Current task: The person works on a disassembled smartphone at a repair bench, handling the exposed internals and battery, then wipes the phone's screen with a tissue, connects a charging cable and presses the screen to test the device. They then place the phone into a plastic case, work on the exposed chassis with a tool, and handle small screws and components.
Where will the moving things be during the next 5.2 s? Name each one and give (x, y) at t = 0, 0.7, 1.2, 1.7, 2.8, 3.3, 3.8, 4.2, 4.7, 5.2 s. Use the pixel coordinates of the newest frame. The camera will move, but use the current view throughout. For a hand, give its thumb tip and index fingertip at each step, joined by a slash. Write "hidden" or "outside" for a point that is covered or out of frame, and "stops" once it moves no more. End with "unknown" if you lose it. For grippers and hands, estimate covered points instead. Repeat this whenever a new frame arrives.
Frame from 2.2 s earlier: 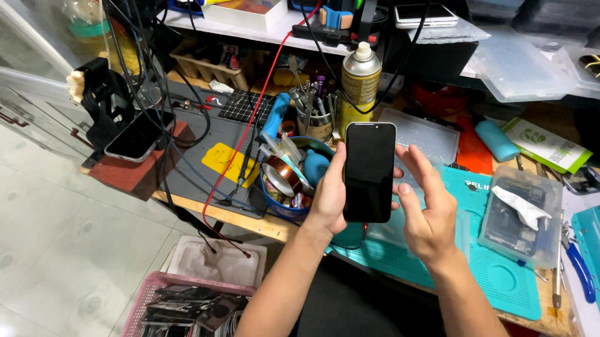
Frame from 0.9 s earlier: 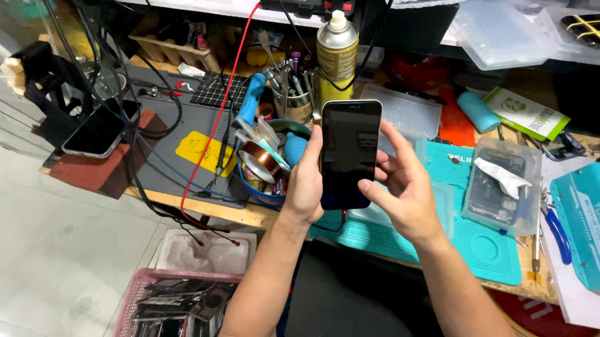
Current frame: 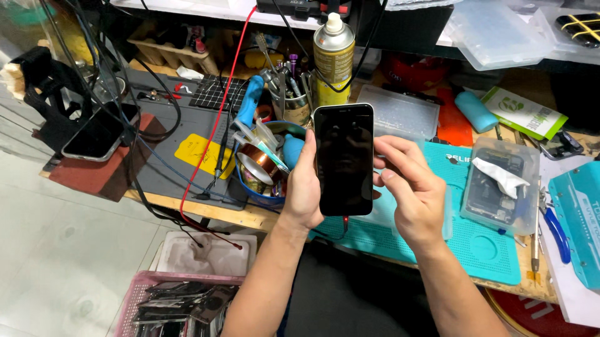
black smartphone with silver edge: (344, 160) (348, 159) (350, 166) (349, 166) (239, 164) (337, 140) (360, 137) (367, 125) (386, 140) (385, 141)
dark charging cable: (333, 239) (337, 240) (334, 240) (335, 240) (279, 237) (296, 232) (282, 218) (271, 217) (246, 215) (237, 215)
left hand: (306, 130)/(368, 138) (311, 130)/(370, 134) (311, 137)/(372, 142) (310, 138)/(371, 144) (208, 155)/(223, 133) (344, 121)/(344, 123) (373, 146)/(347, 118) (373, 147)/(351, 84) (395, 162)/(361, 109) (394, 165)/(354, 114)
right hand: (386, 172)/(377, 144) (378, 176)/(379, 143) (379, 186)/(384, 153) (380, 185)/(385, 155) (286, 203)/(283, 164) (367, 170)/(349, 151) (380, 166)/(366, 154) (400, 165)/(394, 146) (410, 158)/(386, 141) (407, 157)/(385, 142)

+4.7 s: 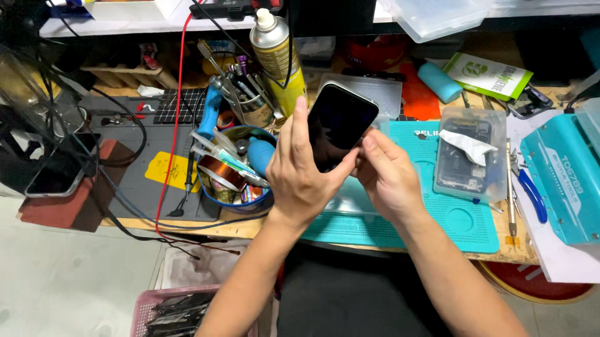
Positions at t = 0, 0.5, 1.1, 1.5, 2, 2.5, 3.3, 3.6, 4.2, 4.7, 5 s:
black smartphone with silver edge: (337, 127) (336, 128) (333, 127) (209, 145) (157, 152) (170, 162) (160, 172) stops
dark charging cable: (211, 226) (201, 227) (195, 227) hidden hidden hidden (158, 244) stops
empty clear plastic case: (366, 191) (366, 191) (366, 191) (366, 191) (366, 191) (366, 191) (378, 190) (381, 182) (395, 133) (348, 135) (336, 141)
left hand: (354, 147)/(298, 101) (352, 151)/(292, 107) (350, 151)/(286, 95) (233, 169)/(136, 113) (177, 157)/(117, 130) (189, 159)/(146, 141) (367, 226)/(364, 168) (351, 201)/(365, 169) (349, 149)/(300, 91) (360, 149)/(341, 118) (300, 135)/(328, 102)
right hand: (370, 140)/(346, 127) (365, 140)/(343, 128) (363, 138)/(338, 125) (275, 152)/(254, 144) (215, 184)/(206, 173) (275, 151)/(273, 142) (406, 193)/(409, 159) (397, 217)/(388, 166) (417, 159)/(417, 122) (374, 163)/(371, 136) (427, 113)/(415, 106)

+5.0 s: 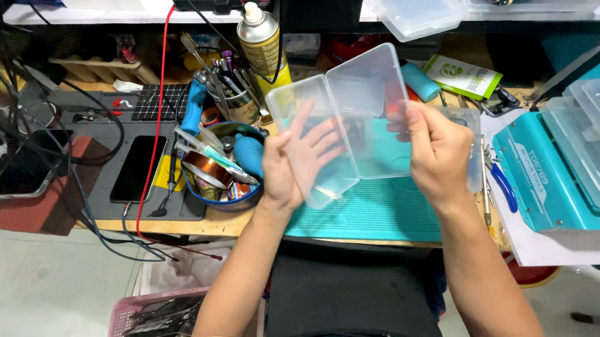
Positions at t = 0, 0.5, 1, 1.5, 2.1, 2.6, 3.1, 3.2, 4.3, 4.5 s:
empty clear plastic case: (323, 136) (318, 126) (350, 120) (363, 124) (309, 133) (330, 147) (320, 130) (313, 121) (331, 126) (331, 126)
left hand: (286, 130)/(314, 98) (278, 133)/(320, 84) (324, 148)/(353, 92) (338, 140)/(358, 95) (268, 120)/(300, 95) (301, 125)/(323, 116) (287, 138)/(292, 127) (288, 135)/(288, 117) (303, 174)/(302, 156) (303, 178)/(304, 158)
right hand: (409, 110)/(397, 103) (400, 120)/(438, 72) (360, 172)/(345, 158) (353, 181)/(350, 172) (414, 121)/(411, 120) (383, 127)/(381, 128) (386, 112)/(386, 111) (388, 110)/(386, 108) (336, 170)/(341, 162) (312, 192)/(321, 189)

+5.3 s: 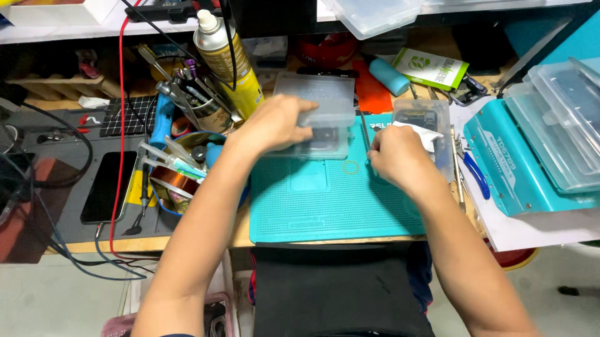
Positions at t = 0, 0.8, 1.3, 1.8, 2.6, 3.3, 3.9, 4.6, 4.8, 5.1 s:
empty clear plastic case: (312, 110) (312, 83) (311, 84) (309, 84) (384, 63) (331, 70) (325, 77) stops
clear plastic case with dark parts: (307, 139) (307, 139) (304, 136) (301, 150) (326, 81) (316, 98) stops
clear plastic case holding a phone chassis: (423, 139) (423, 139) (423, 139) (423, 139) (423, 139) (423, 139) (422, 142) (413, 124) (362, 129) (310, 152)
disassembled phone chassis: (419, 141) (419, 141) (419, 141) (419, 141) (419, 141) (419, 141) (420, 146) (416, 129) (365, 136) (313, 158)
crumpled white tissue: (425, 136) (425, 136) (425, 136) (425, 136) (425, 136) (425, 136) (437, 129) (457, 137) (433, 145) (435, 145)
thin flat metal pry tool: (366, 136) (360, 123) (360, 136) (359, 147) stops
left hand: (311, 135)/(316, 105) (307, 120)/(306, 92) (315, 173)/(315, 117) (296, 183)/(311, 125) (315, 109)/(319, 50) (305, 136)/(291, 97) (408, 147)/(392, 122) (395, 125)/(387, 101) (343, 132)/(343, 107) (294, 160)/(297, 136)
right hand: (374, 154)/(374, 152) (366, 143)/(368, 141) (371, 155)/(371, 155) (335, 118)/(331, 52) (397, 96)/(423, 42) (353, 101)/(357, 49) (432, 138)/(435, 131) (459, 131)/(463, 126) (437, 135)/(442, 124) (357, 162)/(365, 152)

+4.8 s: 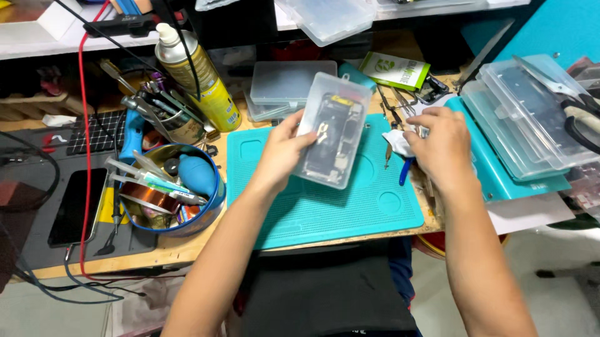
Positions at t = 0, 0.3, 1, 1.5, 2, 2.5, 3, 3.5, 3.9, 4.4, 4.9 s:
clear plastic case holding a phone chassis: (331, 131) (280, 156) (286, 166) (298, 194) (303, 195) (305, 191) (298, 197) stops
disassembled phone chassis: (332, 138) (282, 162) (285, 172) (293, 198) (292, 209) stops
left hand: (315, 135)/(315, 111) (268, 166)/(270, 141) (273, 157)/(281, 149) (301, 164)/(302, 169) (287, 184)/(268, 137) (288, 182)/(292, 170) (295, 195)/(292, 183) (297, 202)/(292, 191) (301, 202)/(291, 190) (297, 191)/(292, 182) (297, 193)/(297, 187)
right hand: (404, 132)/(408, 122) (332, 163)/(339, 153) (306, 162)/(324, 181) (339, 218)/(312, 147) (339, 173)/(332, 158) (317, 135)/(323, 113) (331, 151)/(326, 131) (322, 181)/(318, 170) (327, 182)/(323, 169) (326, 188)/(322, 175) (324, 204)/(315, 196)

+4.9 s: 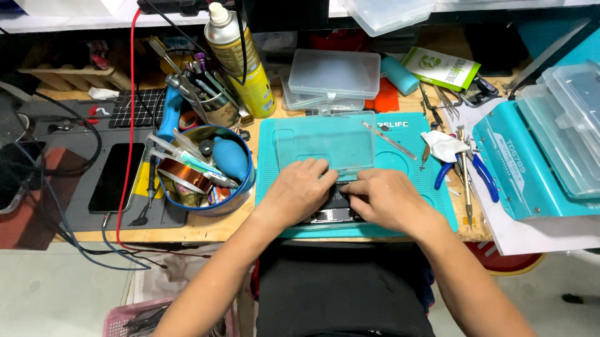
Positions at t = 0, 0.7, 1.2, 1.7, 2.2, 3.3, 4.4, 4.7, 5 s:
small black phone flex component: hidden hidden hidden hidden hidden (341, 155) (363, 134) stops
left hand: (327, 187)/(328, 180) (326, 185)/(326, 181) (329, 184)/(325, 181) (328, 185)/(323, 180) (323, 180)/(320, 174) (332, 156)/(339, 150) (333, 203)/(328, 184) (333, 224)/(326, 189) (334, 219)/(332, 183)
right hand: (354, 201)/(345, 191) (356, 195)/(347, 189) (356, 195)/(347, 188) (355, 196)/(350, 189) (357, 197)/(350, 189) (349, 149)/(344, 148) (381, 153)/(370, 141) (386, 152)/(371, 139) (377, 150)/(362, 135)

